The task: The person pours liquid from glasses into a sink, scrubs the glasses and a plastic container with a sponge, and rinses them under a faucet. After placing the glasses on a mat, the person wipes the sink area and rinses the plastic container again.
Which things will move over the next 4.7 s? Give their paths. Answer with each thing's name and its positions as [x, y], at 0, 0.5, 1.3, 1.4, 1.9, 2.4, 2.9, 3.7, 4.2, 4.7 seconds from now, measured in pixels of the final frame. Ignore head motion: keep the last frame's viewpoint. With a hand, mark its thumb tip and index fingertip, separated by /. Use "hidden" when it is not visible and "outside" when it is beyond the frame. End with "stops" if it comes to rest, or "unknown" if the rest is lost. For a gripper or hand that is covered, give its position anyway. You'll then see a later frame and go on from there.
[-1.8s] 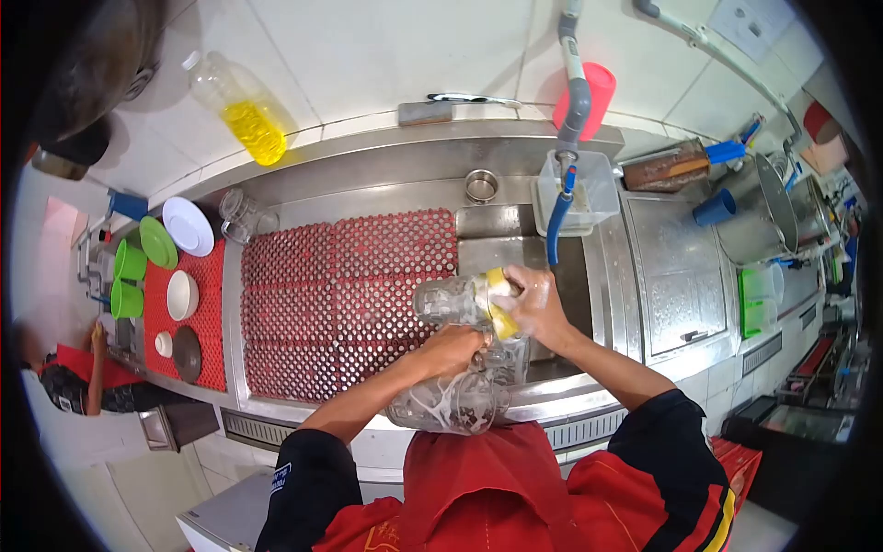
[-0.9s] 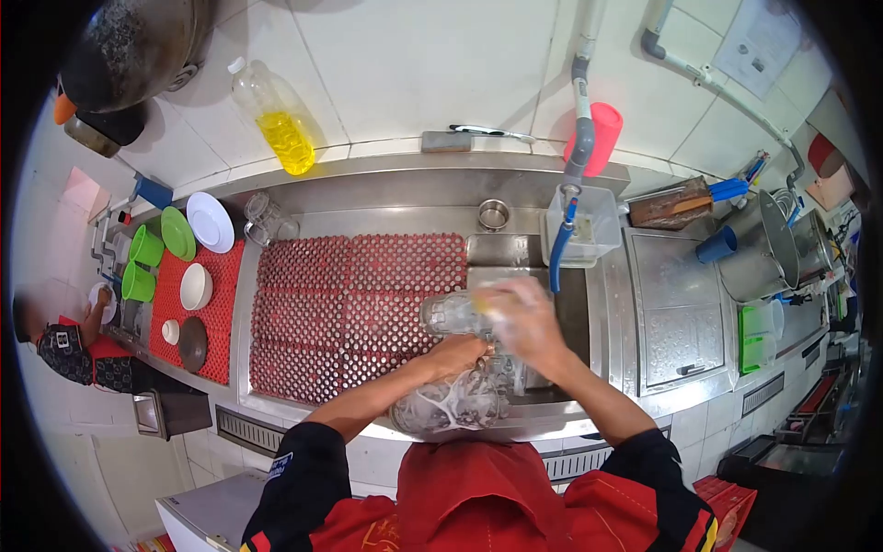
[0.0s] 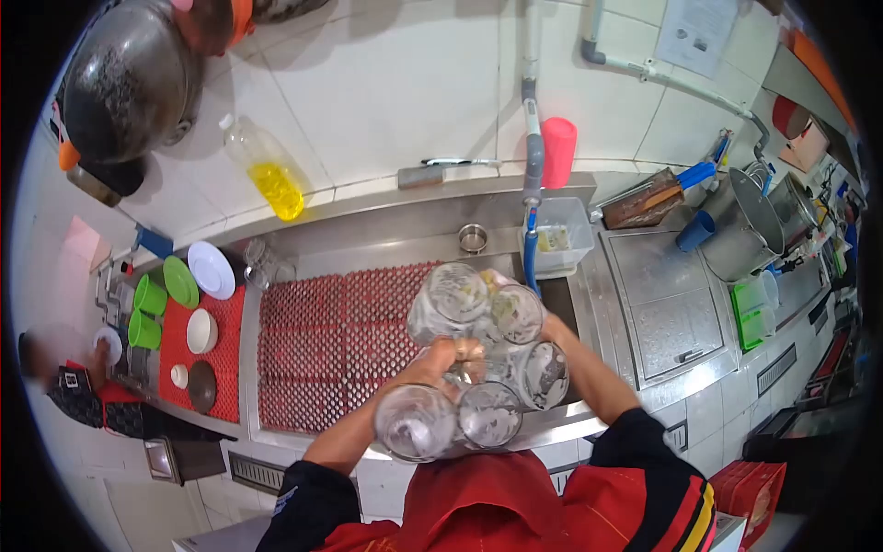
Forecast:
bunch of clear glass mugs: [473, 359] [447, 347] [427, 346] [425, 350] [419, 367] [408, 348] [398, 326] [414, 348] [453, 345] [521, 339]
yellow sponge: [490, 282] [545, 316] [481, 346] [463, 309] [414, 344] [444, 340] [445, 410] [520, 274] [548, 213] hidden
left hand: [476, 378]/[475, 374] [454, 362]/[451, 355] [446, 339]/[443, 335] [444, 336]/[442, 333] [438, 353]/[428, 346] [423, 337]/[412, 342] [375, 316]/[395, 316] [379, 358]/[403, 361] [439, 326]/[463, 335] [521, 329]/[524, 335]
right hand: [501, 279]/[480, 277] [544, 318]/[540, 302] [481, 363]/[462, 342] [460, 339]/[440, 312] [403, 362]/[398, 347] [440, 368]/[427, 341] [444, 418]/[429, 414] [439, 334]/[426, 330] [557, 214]/[559, 205] [528, 221]/[546, 229]

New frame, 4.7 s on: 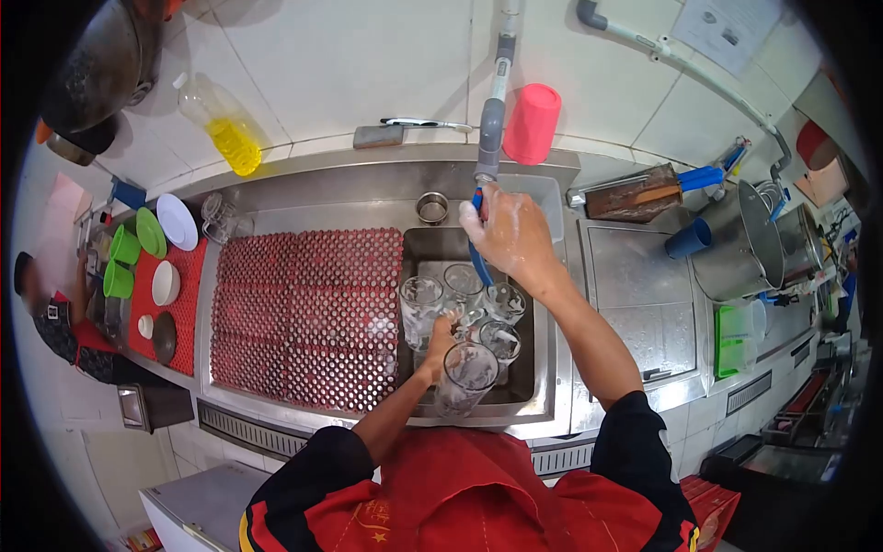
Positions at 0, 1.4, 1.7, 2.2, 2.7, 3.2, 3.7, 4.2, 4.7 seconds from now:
blue faucet hose: [477, 259] [477, 259] [461, 242] [454, 247] [449, 244] [436, 246] stops
left hand: [465, 318]/[470, 324] [472, 324]/[470, 326] [479, 335]/[476, 331] [477, 341]/[482, 335] [476, 325]/[478, 323] [475, 339]/[476, 335] [476, 339]/[475, 336] [474, 331]/[470, 325] [470, 325]/[465, 321]
right hand: [469, 204]/[493, 215] [494, 300]/[480, 280] [487, 226]/[464, 222] [476, 201]/[464, 243] [470, 201]/[463, 243] stops

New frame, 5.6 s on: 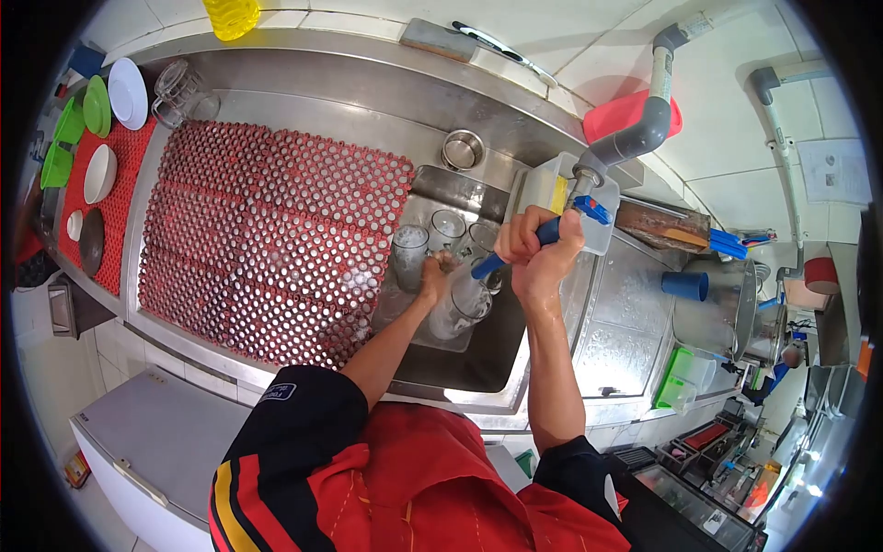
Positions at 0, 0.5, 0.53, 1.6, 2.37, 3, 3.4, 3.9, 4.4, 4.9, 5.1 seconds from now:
bunch of clear glass mugs: [448, 269] [449, 264] [449, 264] [448, 281] [448, 294] [446, 287] [445, 282] [441, 290] stops
blue faucet hose: [513, 248] [516, 253] [517, 252] [528, 250] [531, 248] [535, 253] [533, 260] [531, 255] [514, 264] [528, 254] [527, 255]
left hand: [456, 262]/[439, 262] [464, 257]/[452, 257] [463, 258]/[452, 258] [438, 265]/[441, 270] [461, 301]/[458, 296] [445, 305]/[450, 287] [428, 296]/[427, 294] [445, 312]/[441, 303] [458, 316]/[447, 307] [457, 305]/[458, 297] [452, 307]/[451, 296]
right hand: [575, 205]/[537, 250] [576, 207]/[540, 253] [577, 207]/[540, 253] [576, 209]/[541, 253] [575, 206]/[538, 248] [560, 197]/[535, 242] [566, 200]/[540, 243] [560, 197]/[535, 238] [570, 204]/[539, 248] [562, 202]/[537, 245] [558, 200]/[537, 247]

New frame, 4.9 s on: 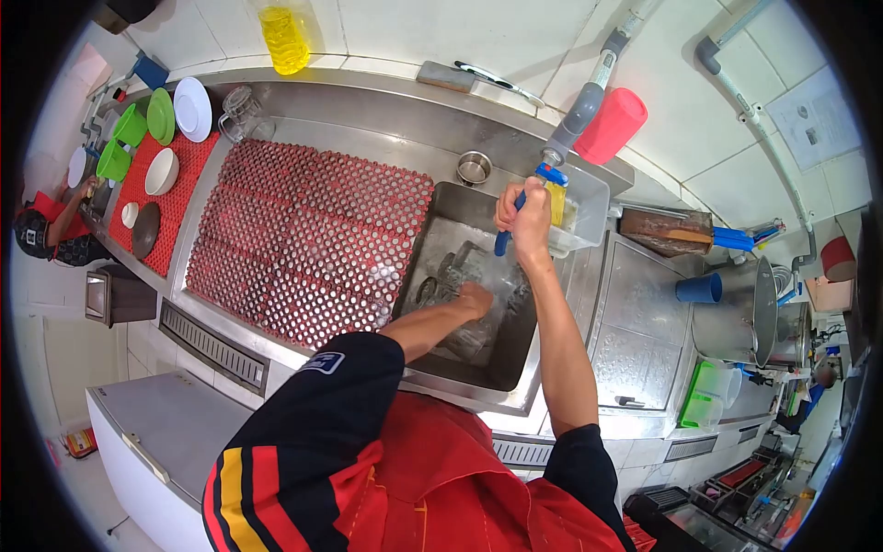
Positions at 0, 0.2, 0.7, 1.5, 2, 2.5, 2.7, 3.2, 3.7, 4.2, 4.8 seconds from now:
bunch of clear glass mugs: [466, 297] [465, 296] [463, 288] [464, 274] [466, 295] [471, 308] [474, 309] [467, 292] [467, 269] [470, 297] [460, 303]
left hand: [474, 310]/[476, 304] [468, 311]/[468, 302] [471, 285]/[468, 290] [481, 281]/[462, 277] [478, 305]/[464, 299] [485, 323]/[479, 317] [488, 324]/[482, 318] [484, 303]/[481, 297] [483, 275]/[473, 271] [487, 306]/[478, 300] [464, 311]/[456, 302]
right hand: [530, 177]/[517, 216] [528, 177]/[517, 217] [534, 178]/[521, 219] [536, 177]/[521, 221] [536, 179]/[520, 219] [533, 175]/[514, 216] [532, 175]/[511, 215] [537, 175]/[516, 218] [533, 175]/[519, 220] [531, 174]/[518, 216] [547, 179]/[560, 185]

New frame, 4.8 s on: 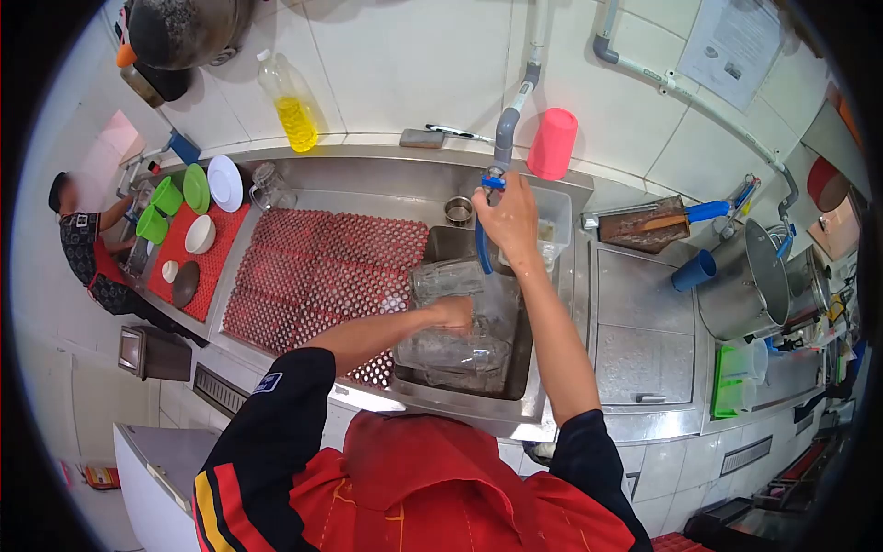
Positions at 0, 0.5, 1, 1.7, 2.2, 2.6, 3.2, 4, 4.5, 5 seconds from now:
bunch of clear glass mugs: [458, 320] [443, 303] [400, 278] [298, 234] [296, 250] [300, 244] [275, 219] [282, 218] [278, 216] [268, 217]
left hand: [462, 327]/[456, 321] [439, 316]/[440, 313] [388, 294]/[391, 291] [301, 265]/[302, 260] [326, 273]/[326, 270] [338, 277]/[338, 275] [264, 240]/[264, 241] [247, 217]/[259, 195] [264, 219]/[275, 205] [253, 239]/[252, 223]
right hand: [483, 185]/[498, 189] [493, 182]/[493, 190] [487, 169]/[501, 189] [331, 216]/[338, 235] [282, 231]/[266, 205] [284, 216]/[276, 191] [279, 190]/[284, 163] [294, 189]/[311, 167] [274, 191]/[291, 169] [263, 286]/[257, 255]

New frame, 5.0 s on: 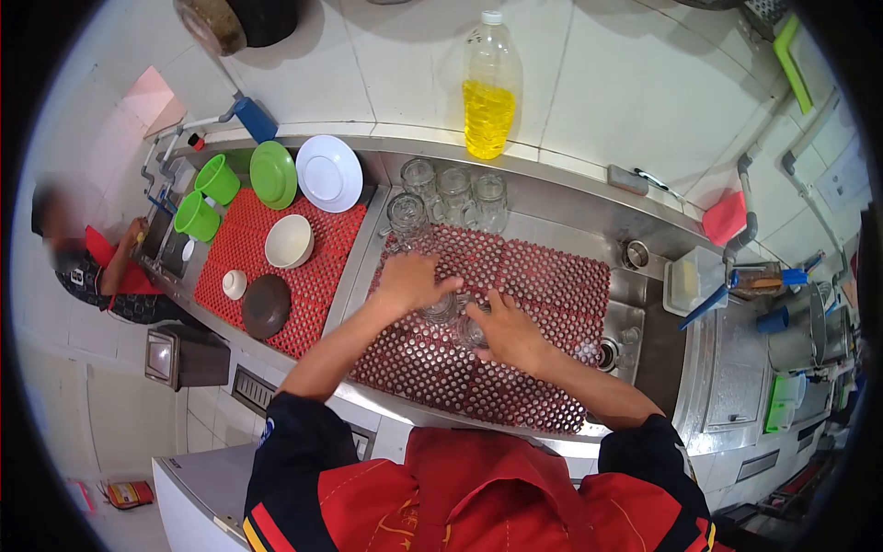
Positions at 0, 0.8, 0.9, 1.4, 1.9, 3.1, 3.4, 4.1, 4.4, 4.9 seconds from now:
bunch of clear glass mugs: [453, 246] [456, 223] [457, 223] [446, 212] stops
yellow sponge: [690, 282] [690, 282] [690, 282] [690, 282] [690, 282] [704, 267] [679, 348] [649, 357] [634, 362] [646, 370]
small clear glass: hidden hidden hidden hidden [651, 356] [620, 364] [640, 353] [623, 360] [634, 355] [597, 316]
small clear glass: [631, 335] [631, 335] [631, 335] [631, 335] [631, 335] [631, 335] [631, 335] [631, 335] [631, 335] [621, 354]
left hand: [457, 285]/[434, 254] [448, 252]/[473, 248] [455, 245]/[479, 240] [469, 251]/[484, 213] [614, 351]/[619, 339] [635, 359]/[631, 359] [648, 363]/[656, 341] [636, 346]/[635, 351] [649, 338]/[641, 341] [609, 323]/[603, 306]
right hand: [483, 352]/[472, 311] [503, 278]/[533, 286] [509, 260]/[535, 282] [489, 221]/[516, 234] [628, 387]/[632, 380] [698, 275]/[699, 263] [678, 355]/[675, 347] [649, 361]/[650, 355] [637, 354]/[627, 355] [654, 368]/[642, 372]

